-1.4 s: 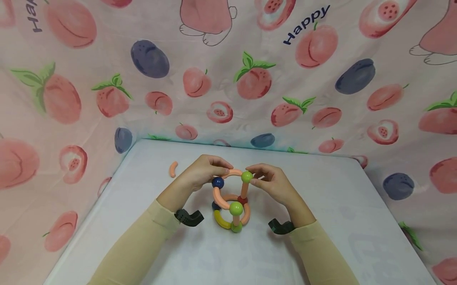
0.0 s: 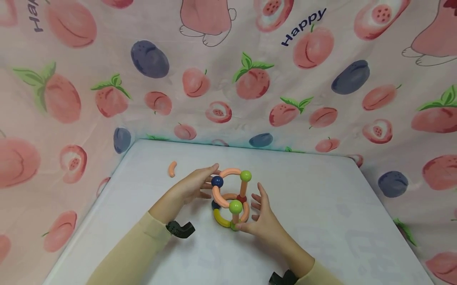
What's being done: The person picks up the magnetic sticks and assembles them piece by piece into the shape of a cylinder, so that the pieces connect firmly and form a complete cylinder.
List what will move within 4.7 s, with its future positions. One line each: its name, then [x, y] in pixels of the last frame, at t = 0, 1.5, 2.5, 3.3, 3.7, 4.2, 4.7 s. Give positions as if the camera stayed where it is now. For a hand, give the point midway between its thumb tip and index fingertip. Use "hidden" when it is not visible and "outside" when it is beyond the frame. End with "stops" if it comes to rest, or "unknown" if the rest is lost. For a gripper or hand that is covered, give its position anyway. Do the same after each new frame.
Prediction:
left hand: [222, 169] [221, 182] [223, 176] [217, 180] [216, 183] [218, 181] [220, 181]
right hand: [247, 201] [248, 198] [255, 200] [251, 191] stops

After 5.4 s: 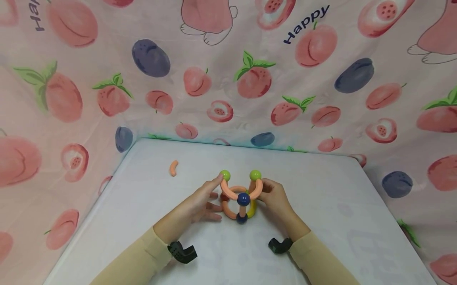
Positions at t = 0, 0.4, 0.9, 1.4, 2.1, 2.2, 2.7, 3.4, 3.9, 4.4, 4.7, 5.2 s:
curved peach magnetic stick: [173, 167] [173, 167] [173, 167] [174, 168] [180, 169] [181, 171] [193, 164] [230, 162] [231, 168] stops
left hand: [222, 179] [214, 177] [189, 167] [173, 161] [180, 165] [181, 165] [196, 162] [232, 162] [235, 166] stops

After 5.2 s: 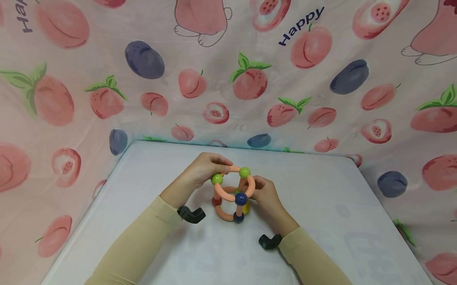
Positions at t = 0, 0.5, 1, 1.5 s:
left hand: [232, 166] [224, 163] [206, 175] [209, 178]
right hand: [243, 184] [251, 183] [254, 191] [251, 192]

